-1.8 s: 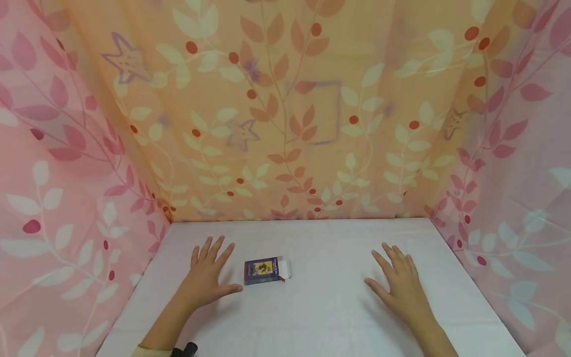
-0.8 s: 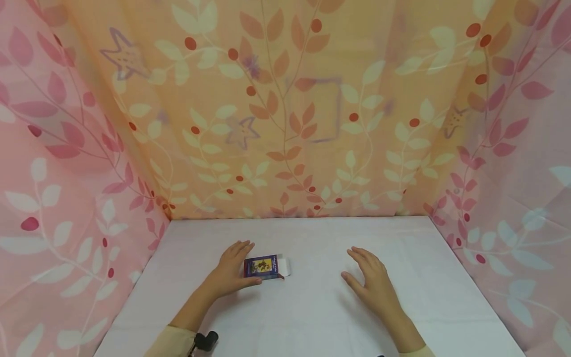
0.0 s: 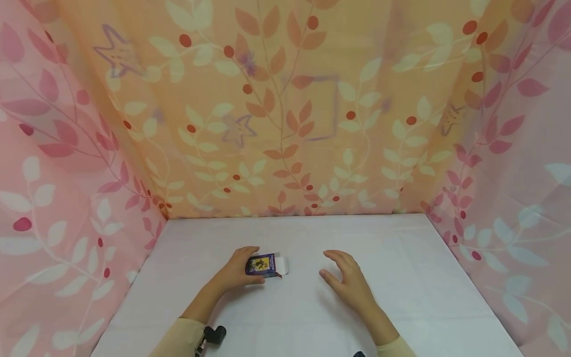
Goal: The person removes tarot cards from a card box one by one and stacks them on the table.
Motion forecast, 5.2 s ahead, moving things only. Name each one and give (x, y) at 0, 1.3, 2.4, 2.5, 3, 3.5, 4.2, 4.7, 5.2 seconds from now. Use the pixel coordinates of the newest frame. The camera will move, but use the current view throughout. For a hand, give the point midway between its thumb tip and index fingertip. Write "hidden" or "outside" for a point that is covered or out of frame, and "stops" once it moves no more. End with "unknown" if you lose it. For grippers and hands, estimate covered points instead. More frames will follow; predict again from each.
purple tarot card box: (261, 265) (262, 263) (271, 273) (272, 273) (274, 276) (276, 277) stops
left hand: (260, 265) (260, 267) (271, 275) (272, 276) (273, 279) (275, 280) stops
right hand: (321, 265) (302, 265) (298, 269) (298, 270) (298, 271) (299, 270) (294, 278) stops

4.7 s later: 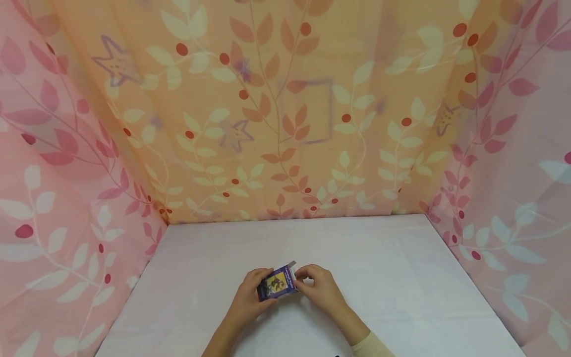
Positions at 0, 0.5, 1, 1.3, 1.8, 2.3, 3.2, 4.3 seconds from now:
card with red and yellow figure: hidden hidden (294, 271) (295, 271) (296, 269) (299, 267) (306, 259) (321, 250)
right hand: (293, 282) (294, 280) (298, 275) (301, 272) (307, 266) (311, 262) (321, 249) (328, 235)

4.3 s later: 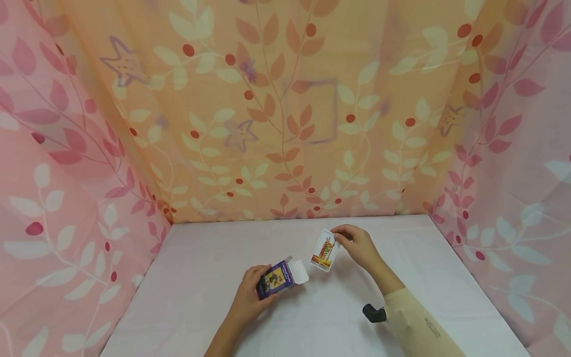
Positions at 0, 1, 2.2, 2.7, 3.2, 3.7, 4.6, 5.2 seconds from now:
card with red and yellow figure: (326, 250) (328, 258) (325, 263) stops
right hand: (332, 234) (327, 242) (324, 248) (322, 251) (322, 250) (326, 248) (323, 258) (313, 267)

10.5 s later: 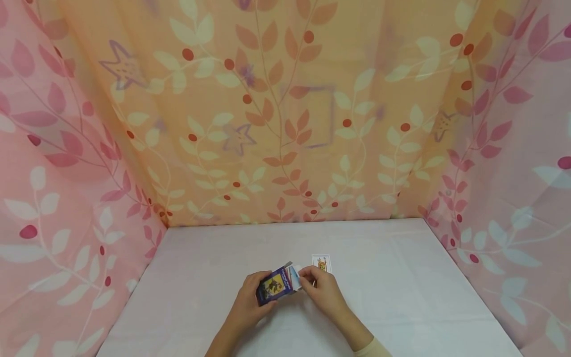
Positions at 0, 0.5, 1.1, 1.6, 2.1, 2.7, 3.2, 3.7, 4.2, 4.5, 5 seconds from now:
card with printed text: (294, 278) (295, 276) (297, 271) (301, 268) (305, 264) (311, 256) (315, 255) (317, 254) (320, 259) (321, 263) (322, 266)
right hand: (297, 280) (300, 277) (308, 268) (314, 263) (321, 255) (324, 244) (326, 240) (324, 238) (324, 242) (325, 245) (325, 249)

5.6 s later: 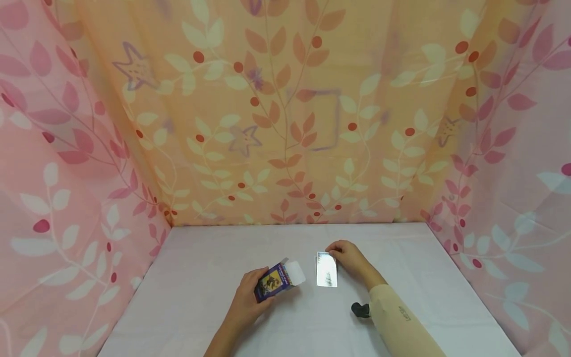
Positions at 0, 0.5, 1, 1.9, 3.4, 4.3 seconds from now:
right hand: (328, 253) (326, 255) (325, 256) (326, 255) (321, 263) (309, 273)

